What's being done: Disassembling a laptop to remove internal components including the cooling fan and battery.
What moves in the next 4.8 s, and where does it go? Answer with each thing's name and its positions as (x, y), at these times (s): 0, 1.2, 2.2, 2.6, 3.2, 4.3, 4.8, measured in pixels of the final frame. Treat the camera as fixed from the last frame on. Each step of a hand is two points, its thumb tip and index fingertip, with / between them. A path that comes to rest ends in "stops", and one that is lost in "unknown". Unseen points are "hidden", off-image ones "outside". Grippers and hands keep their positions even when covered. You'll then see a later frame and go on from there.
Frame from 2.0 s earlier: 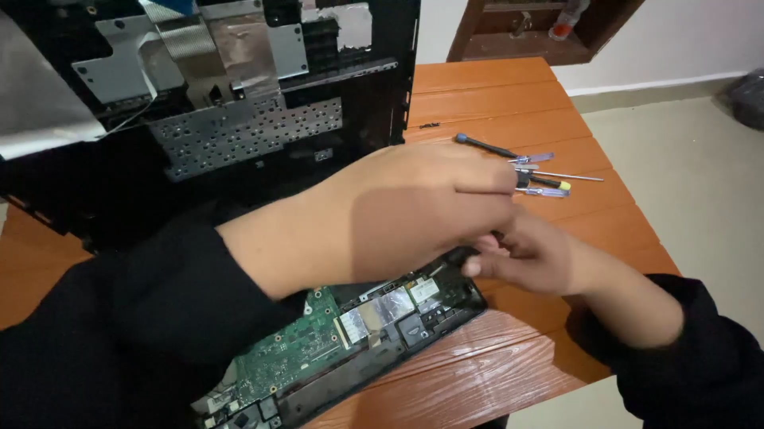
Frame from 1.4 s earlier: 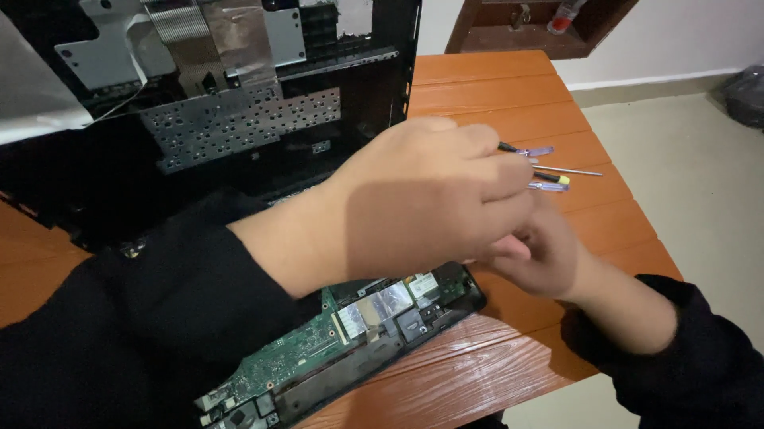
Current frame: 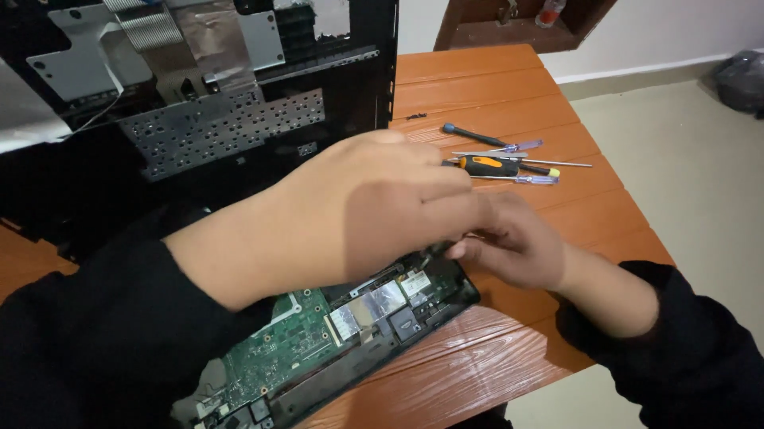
black-handled screwdriver: (437, 249) (439, 235) (471, 164) (474, 163) (474, 164) (448, 223) (448, 217)
left hand: (449, 211)/(470, 221) (448, 203)/(455, 209) (392, 275)/(407, 285) (397, 274)/(417, 283) (400, 269)/(421, 277) (345, 267)/(349, 286) (354, 281)/(340, 279)
right hand: (453, 251)/(445, 240) (449, 246)/(456, 248) (463, 169)/(455, 166) (463, 171)/(454, 163) (464, 172)/(455, 164) (437, 238)/(436, 222) (437, 239)/(448, 201)

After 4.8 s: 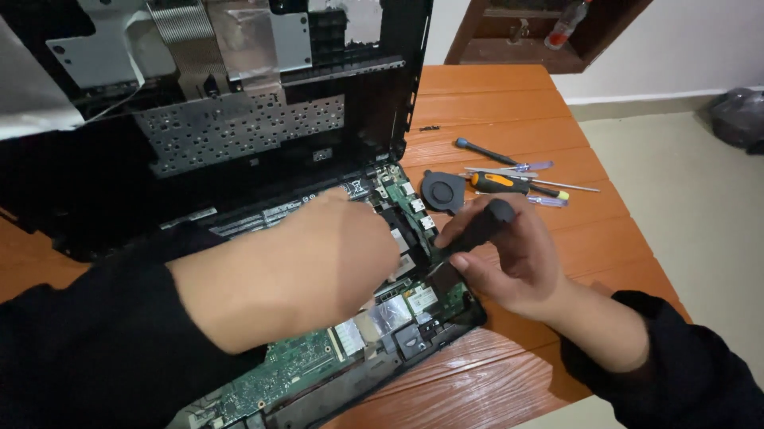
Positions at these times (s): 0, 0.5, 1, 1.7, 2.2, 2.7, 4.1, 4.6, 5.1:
black-handled screwdriver: (470, 236) (485, 234) (484, 239) (482, 241) (470, 257) hidden (472, 226) (471, 243) (461, 243)
left hand: (364, 294)/(350, 290) (411, 268)/(371, 257) (318, 275)/(310, 261) (305, 246)/(337, 241) (489, 232)/(529, 215) (506, 230)/(454, 243) (397, 319)/(369, 293) (394, 361)/(408, 286) (383, 386)/(392, 304)
right hand: (458, 258)/(472, 220) (476, 253)/(473, 225) (474, 257)/(472, 230) (467, 258)/(472, 234) (454, 273)/(434, 263) (458, 282)/(470, 271) (461, 244)/(456, 228) (458, 261)/(469, 233) (447, 263)/(452, 233)

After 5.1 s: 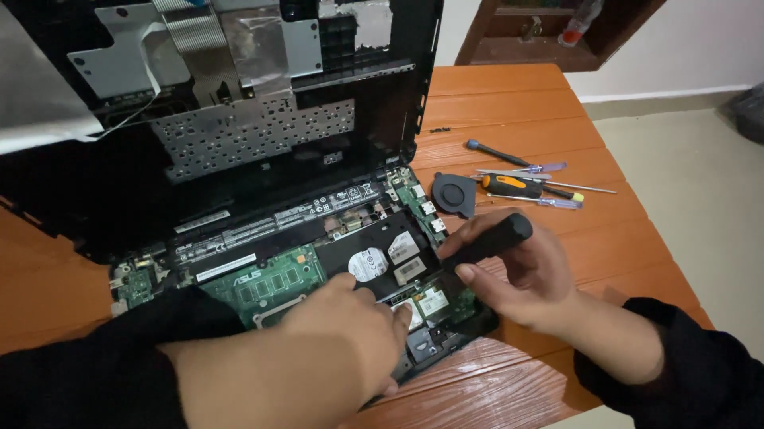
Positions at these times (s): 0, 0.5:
black-handled screwdriver: (475, 249) (457, 259)
left hand: (395, 390)/(404, 308) (430, 247)/(464, 230)
right hand: (461, 269)/(465, 238) (456, 276)/(447, 279)

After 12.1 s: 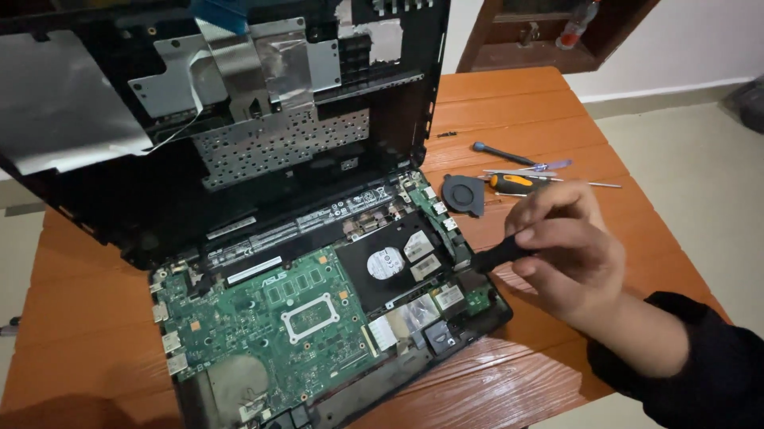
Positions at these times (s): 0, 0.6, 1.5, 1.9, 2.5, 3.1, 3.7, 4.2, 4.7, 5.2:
black-handled screwdriver: (494, 257) (496, 248) (488, 254) (503, 247) (494, 233) (489, 240) (473, 239) (479, 240) (488, 237) (475, 238)
right hand: (523, 264)/(521, 242) (514, 249)/(522, 234) (518, 254)/(507, 250) (540, 264)/(551, 252) (501, 247)/(516, 216) (488, 251)/(459, 240) (457, 260)/(453, 257) (460, 284)/(458, 265) (466, 262)/(458, 244) (455, 271)/(440, 237)

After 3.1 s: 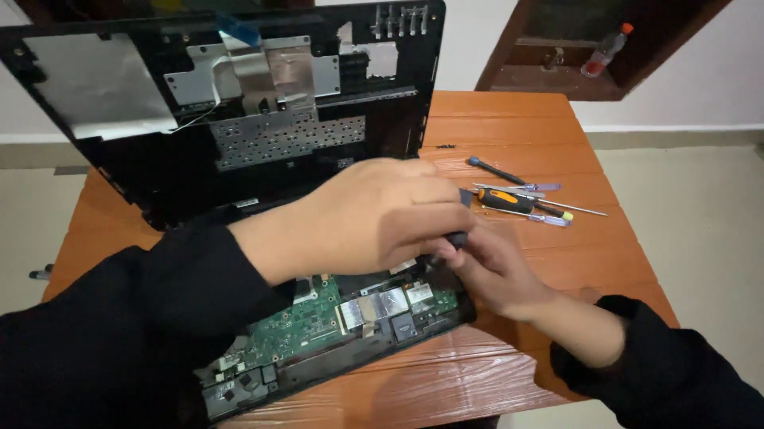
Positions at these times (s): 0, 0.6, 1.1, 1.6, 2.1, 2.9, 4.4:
black-handled screwdriver: (449, 245) (441, 244) (443, 245) (459, 246) (444, 244) (419, 255) (482, 215)
left hand: (460, 240)/(454, 232) (447, 214)/(469, 204) (473, 267)/(436, 233) (456, 224)/(476, 203) (432, 236)/(477, 236) (435, 206)/(424, 224) (333, 272)/(347, 244)
right hand: (452, 256)/(431, 244) (429, 263)/(426, 260) (427, 284)/(429, 268) (435, 265)/(432, 249) (428, 274)/(422, 241) (424, 276)/(418, 256) (446, 239)/(448, 218)

